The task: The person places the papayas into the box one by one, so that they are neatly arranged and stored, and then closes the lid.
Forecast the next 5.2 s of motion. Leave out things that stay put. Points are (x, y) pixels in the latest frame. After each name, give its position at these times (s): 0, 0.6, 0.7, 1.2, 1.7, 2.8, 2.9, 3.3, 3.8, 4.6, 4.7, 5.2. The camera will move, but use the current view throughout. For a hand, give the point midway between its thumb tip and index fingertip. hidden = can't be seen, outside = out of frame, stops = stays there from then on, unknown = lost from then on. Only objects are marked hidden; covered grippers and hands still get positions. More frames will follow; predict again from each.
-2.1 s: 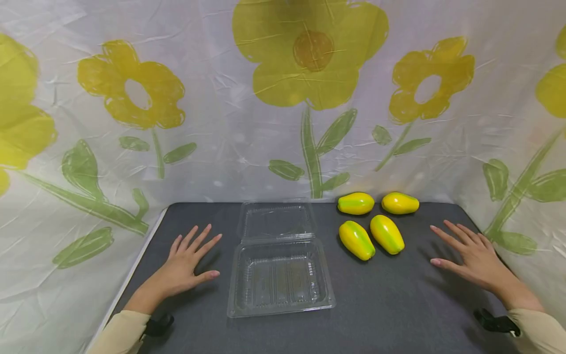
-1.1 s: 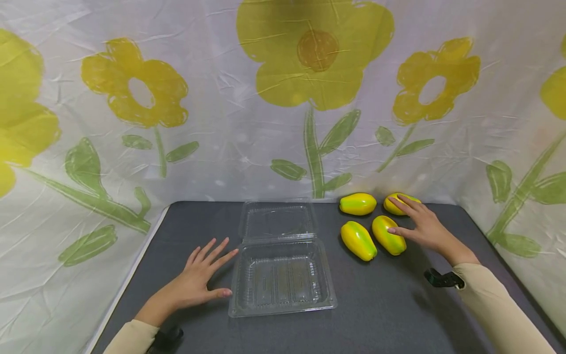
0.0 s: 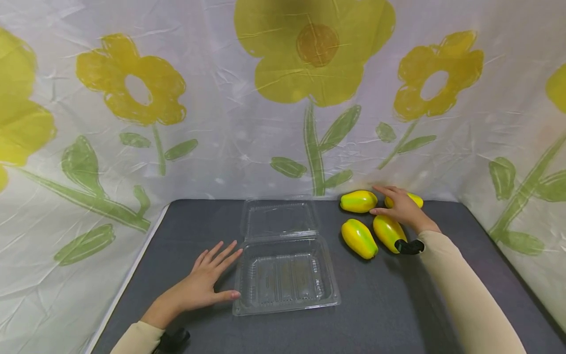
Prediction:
clear plastic clamshell box: (284, 259) (285, 259) (285, 259) (286, 259) (287, 259) (290, 259) (290, 259) (291, 259) (292, 258) (295, 257) stops
yellow-green papaya: (359, 202) (359, 202) (359, 202) (359, 202) (358, 201) (359, 202) (358, 202) (360, 202) (362, 203) (360, 205) (359, 206) (349, 213)
right hand: (365, 198) (358, 198) (358, 199) (357, 198) (355, 198) (356, 199) (357, 199) (358, 199) (360, 200) (360, 203) (359, 204) (348, 211)

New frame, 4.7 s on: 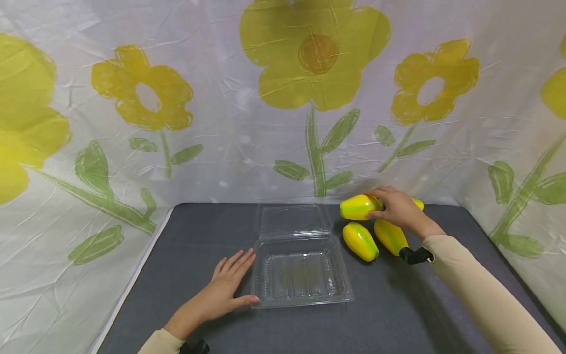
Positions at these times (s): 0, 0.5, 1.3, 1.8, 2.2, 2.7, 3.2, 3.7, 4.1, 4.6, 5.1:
yellow-green papaya: (359, 207) (349, 213) (325, 226) (308, 233) (296, 240) (285, 248) (281, 252) (282, 254) (282, 255) stops
right hand: (360, 205) (349, 213) (325, 224) (310, 231) (298, 238) (286, 245) (282, 250) (283, 253) stops

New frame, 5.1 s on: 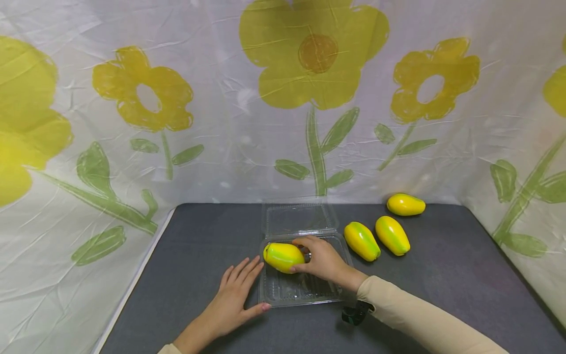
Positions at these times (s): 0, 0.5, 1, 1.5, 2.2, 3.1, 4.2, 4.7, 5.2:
right hand: (285, 255) (286, 254) (286, 255) (287, 257) (293, 255) (356, 226) (391, 202) (392, 203) (397, 207)

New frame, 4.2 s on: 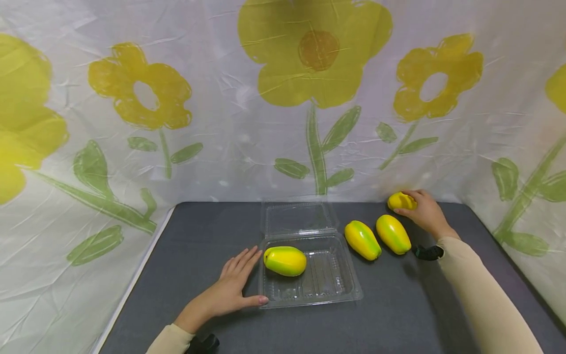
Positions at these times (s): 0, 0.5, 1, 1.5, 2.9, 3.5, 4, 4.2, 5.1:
yellow-green papaya: (404, 202) (405, 203) (410, 206) (414, 207) (413, 210) (414, 208) (409, 205) (403, 204) (365, 214)
right hand: (392, 201) (393, 202) (397, 206) (410, 207) (412, 211) (413, 209) (408, 207) (403, 206) (369, 215)

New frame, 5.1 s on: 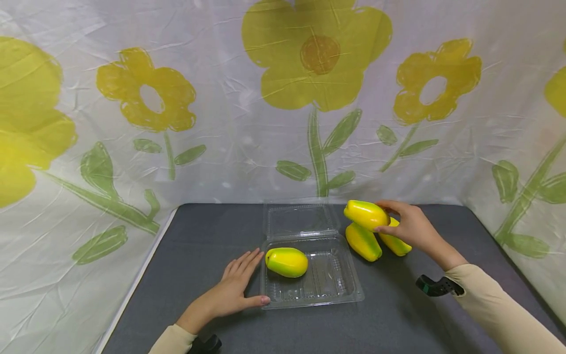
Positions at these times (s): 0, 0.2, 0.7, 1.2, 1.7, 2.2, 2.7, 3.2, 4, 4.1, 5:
yellow-green papaya: (366, 215) (359, 220) (347, 230) (338, 237) (329, 240) (325, 244) (323, 245) (321, 247) (322, 251) stops
right hand: (370, 217) (364, 221) (352, 230) (340, 236) (333, 239) (328, 243) (324, 244) (323, 247) (321, 251) (320, 252) (316, 254)

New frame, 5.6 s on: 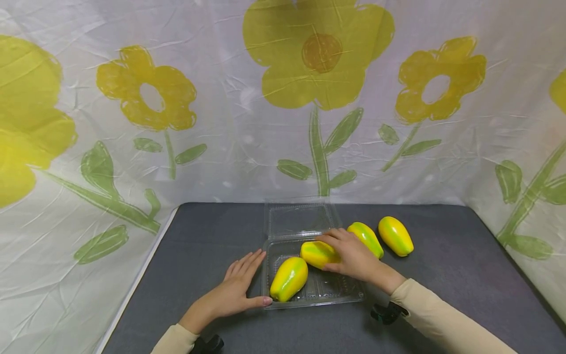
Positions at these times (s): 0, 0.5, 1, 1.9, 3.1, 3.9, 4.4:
yellow-green papaya: (289, 279) (289, 279) (288, 279) (287, 273) (287, 259) stops
right hand: (312, 253) (294, 264) (289, 270) (289, 269) (286, 257) (286, 256) (287, 252)

